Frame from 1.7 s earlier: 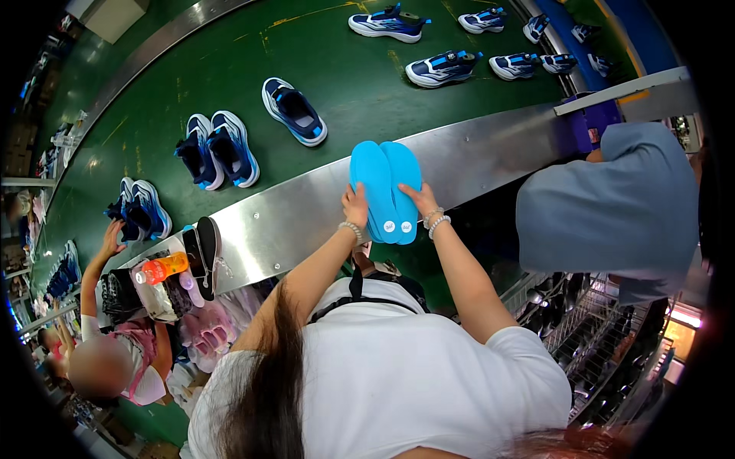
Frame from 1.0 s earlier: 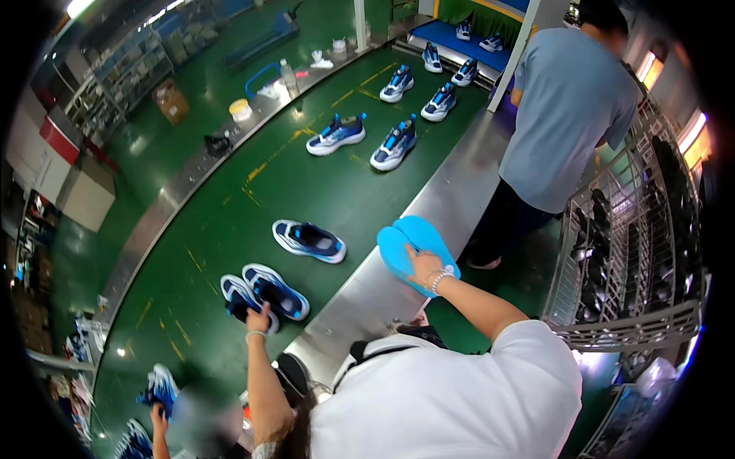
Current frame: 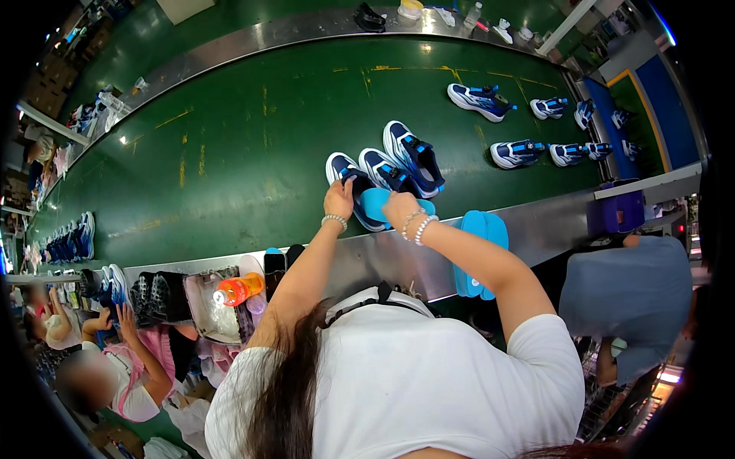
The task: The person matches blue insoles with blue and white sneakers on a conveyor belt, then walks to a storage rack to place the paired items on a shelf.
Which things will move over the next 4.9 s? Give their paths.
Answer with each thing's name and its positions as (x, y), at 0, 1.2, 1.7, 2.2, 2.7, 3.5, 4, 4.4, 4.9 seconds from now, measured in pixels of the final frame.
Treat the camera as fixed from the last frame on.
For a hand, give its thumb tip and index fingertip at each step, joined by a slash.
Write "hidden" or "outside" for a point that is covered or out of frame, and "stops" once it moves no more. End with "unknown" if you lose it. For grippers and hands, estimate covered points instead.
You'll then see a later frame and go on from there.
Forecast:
blue and white sneaker: (354, 189) (350, 181) (348, 184) (349, 186) (337, 190) (314, 181) stops
blue and white sneaker: (388, 176) (388, 176) (388, 176) (388, 176) (388, 176) (379, 186) (367, 180) (363, 178) (375, 184)
blue insole: hidden hidden hidden (500, 232) (504, 234) (443, 224) hidden hidden hidden
left hand: (350, 179)/(346, 187) (366, 217)/(358, 203) (366, 196)/(362, 195) (367, 212)/(365, 213) (361, 220)/(355, 215) (375, 180)/(363, 169) (367, 183)/(360, 177) (368, 195)/(364, 179) (385, 202)/(378, 186)
right hand: (395, 211)/(397, 209) (375, 217)/(375, 209) (369, 233)/(370, 224) (510, 232)/(519, 222) (499, 249)/(515, 228) (443, 223)/(442, 225) (376, 195)/(379, 198) (364, 193)/(363, 188) (404, 222)/(403, 207)

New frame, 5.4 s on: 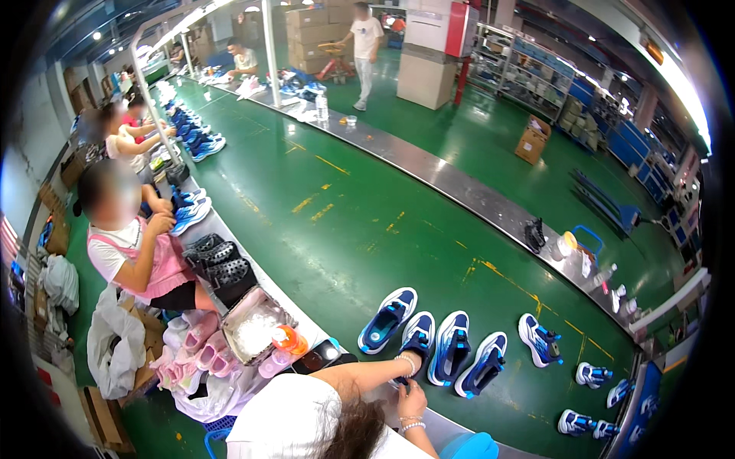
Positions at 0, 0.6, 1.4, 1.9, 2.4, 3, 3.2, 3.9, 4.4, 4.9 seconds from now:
blue and white sneaker: (415, 343) (404, 337) (408, 327) stops
blue and white sneaker: (449, 348) (449, 348) (452, 351) (449, 363) (444, 357) (445, 357) (450, 353) (440, 352) (451, 351) (448, 354)
blue insole: hidden (460, 451) (473, 439) (441, 390) hidden hidden hidden hidden hidden hidden
left hand: (415, 365)/(413, 362) (387, 358)/(385, 353) (426, 370)/(430, 357) (437, 354)/(436, 341) (434, 361)/(436, 353) (438, 361)/(440, 351) (438, 376)/(443, 369) (422, 380)/(419, 377) (432, 384)/(426, 378) (453, 390)/(467, 378)
right hand: (401, 386)/(408, 382) (458, 454)/(478, 453) (451, 447)/(467, 443) (436, 401)/(441, 399) (435, 364)/(432, 368) (432, 368)/(437, 364) (419, 398)/(426, 389) (458, 423)/(460, 418) outside outside

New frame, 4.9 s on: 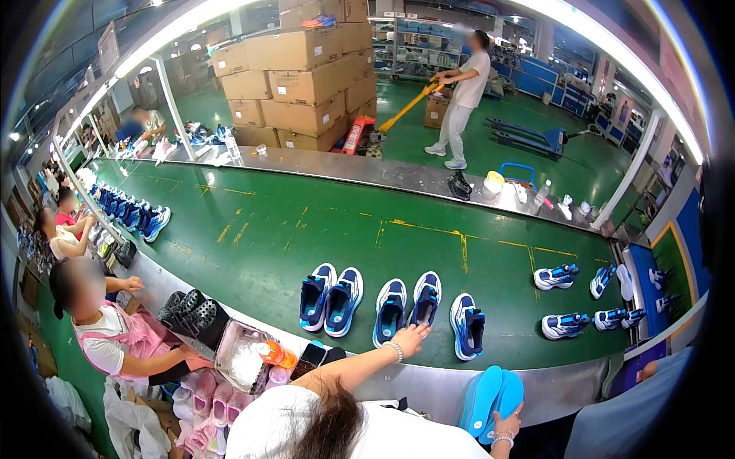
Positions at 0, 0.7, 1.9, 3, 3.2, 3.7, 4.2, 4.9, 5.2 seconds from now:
blue and white sneaker: (425, 302) (427, 326) (423, 324) (412, 329) (394, 328) (403, 322) stops
blue insole: (506, 402) (470, 371) hidden hidden hidden hidden hidden hidden hidden
blue insole: hidden hidden hidden (507, 394) (507, 394) (507, 388) (497, 355) (479, 335) (539, 365)
left hand: (418, 344)/(426, 329) (434, 338)/(424, 320) (423, 327)/(421, 322) (404, 358)/(401, 356) (386, 353)/(384, 353) (407, 349)/(402, 339) (460, 321)/(454, 308) (452, 327)/(448, 321) (443, 338)/(433, 323)
right hand: (497, 419)/(527, 404) (469, 369)/(469, 369) (412, 329)/(415, 327) (423, 368)/(424, 363) (472, 376)/(481, 367) (483, 408)/(506, 391) (486, 375)/(490, 367) (464, 351)/(466, 353) (505, 385)/(521, 372)

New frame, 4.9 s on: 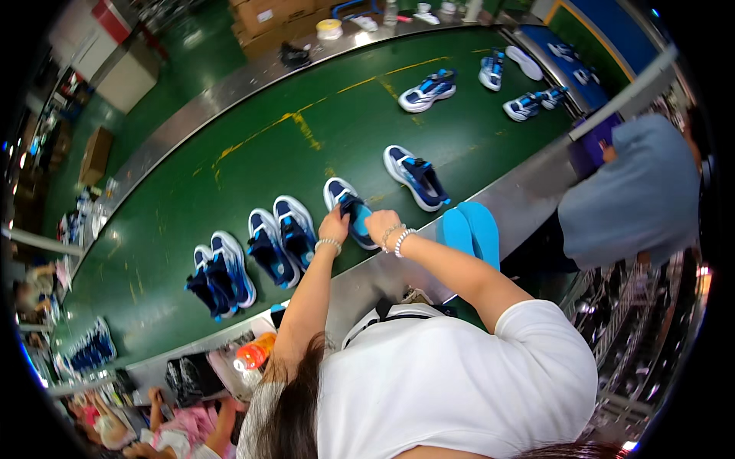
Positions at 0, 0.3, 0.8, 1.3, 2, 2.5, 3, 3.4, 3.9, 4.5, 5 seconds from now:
blue and white sneaker: (350, 211) (352, 213) (382, 198) (392, 197) stops
blue insole: (363, 220) (457, 220) (477, 235) (495, 236) stops
left hand: (347, 211)/(340, 206) (350, 224)/(331, 215) (381, 210)/(366, 201) (401, 237)/(386, 226) (427, 268)/(420, 256) (409, 284)/(409, 274) (393, 288)/(397, 277) (396, 288)/(401, 277) stops
right hand: (373, 229)/(377, 229) (439, 243)/(450, 218) (450, 257)/(465, 230) (455, 258)/(465, 230) (465, 255)/(473, 224) (464, 249)/(474, 222) (467, 246)/(478, 225) (472, 244)/(484, 223) (473, 241)/(486, 222) (447, 173)/(444, 161) (434, 146)/(435, 134)

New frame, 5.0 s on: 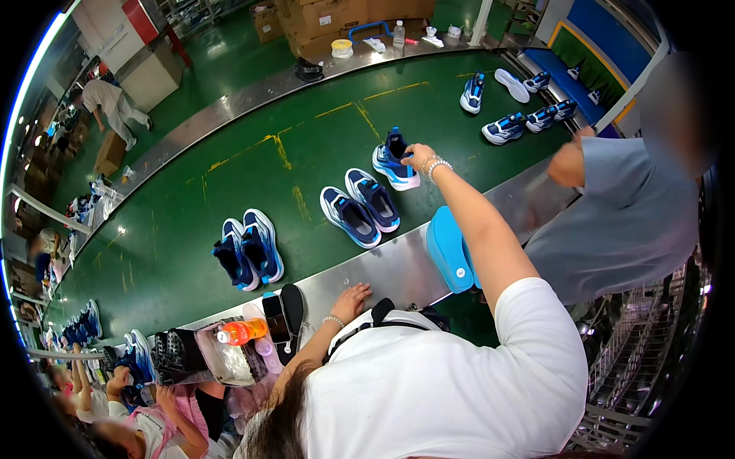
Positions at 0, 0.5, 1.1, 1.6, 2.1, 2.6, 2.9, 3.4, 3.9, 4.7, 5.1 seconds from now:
blue and white sneaker: (350, 217) (343, 218) (447, 118) (498, 194) (506, 191) stops
blue and white sneaker: (373, 200) (365, 197) (475, 117) (518, 207) stops
blue and white sneaker: (395, 162) (396, 180) (396, 180) (396, 180) (396, 180) (387, 181) (383, 184) (362, 207) (360, 210) (354, 210) (354, 210)
stack of blue insoles: (451, 249) (451, 249) (451, 249) (451, 249) (462, 244) (461, 242) (468, 242) (477, 237) stops
blue insole: (450, 250) (450, 250) (450, 250) (450, 250) (450, 250) (450, 250) (450, 250) (461, 237) (419, 222) hidden hidden
left hand: (362, 302)/(369, 293) (361, 303)/(369, 292) (362, 302)/(371, 290) (362, 300)/(372, 290) (367, 296)/(371, 284) (385, 216)/(385, 198) (396, 218)/(390, 211) (373, 223)/(357, 212) (359, 197)/(353, 207) (352, 223)/(348, 209) (351, 222)/(347, 208)
right hand: (403, 167)/(407, 156) (374, 251)/(363, 229) (449, 142)/(457, 136) (488, 217)/(498, 206) (482, 240)/(495, 237) (481, 235)/(491, 227) (457, 257)/(471, 231) (463, 252)/(477, 226) (431, 244)/(432, 236) (352, 214)/(354, 215) (352, 221)/(350, 214)

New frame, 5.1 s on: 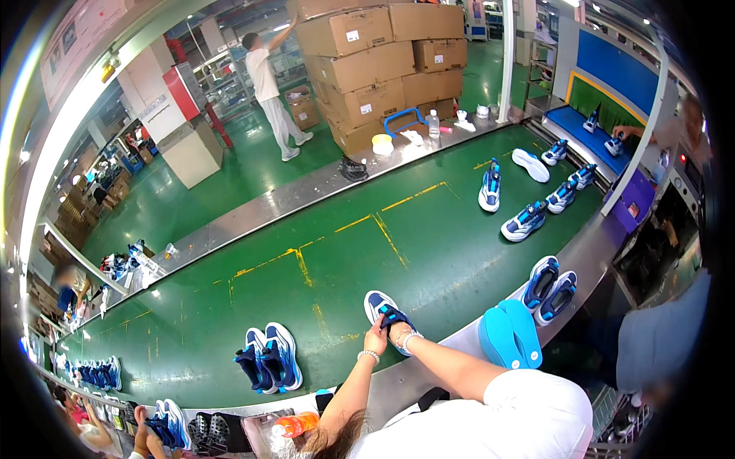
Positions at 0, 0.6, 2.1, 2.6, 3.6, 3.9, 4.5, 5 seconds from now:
blue and white sneaker: hidden (630, 252) (433, 288) (428, 307) (417, 303) (415, 305) (414, 307) (407, 316)
blue insole: (523, 334) (523, 334) (520, 320) (507, 315) hidden hidden hidden hidden
left hand: (387, 328)/(383, 315) (401, 330)/(397, 325) (445, 312)/(435, 307) (420, 309)/(404, 295) (411, 314)/(405, 304) (410, 320)/(405, 312) (425, 323)/(423, 313) (420, 326)/(416, 323)
right hand: (388, 326)/(387, 318) (407, 357)/(403, 345) (520, 343)/(535, 315) (507, 322)/(508, 318) (416, 315)/(420, 318) (406, 316)/(410, 314) (438, 353)/(436, 337) (429, 356)/(430, 346)

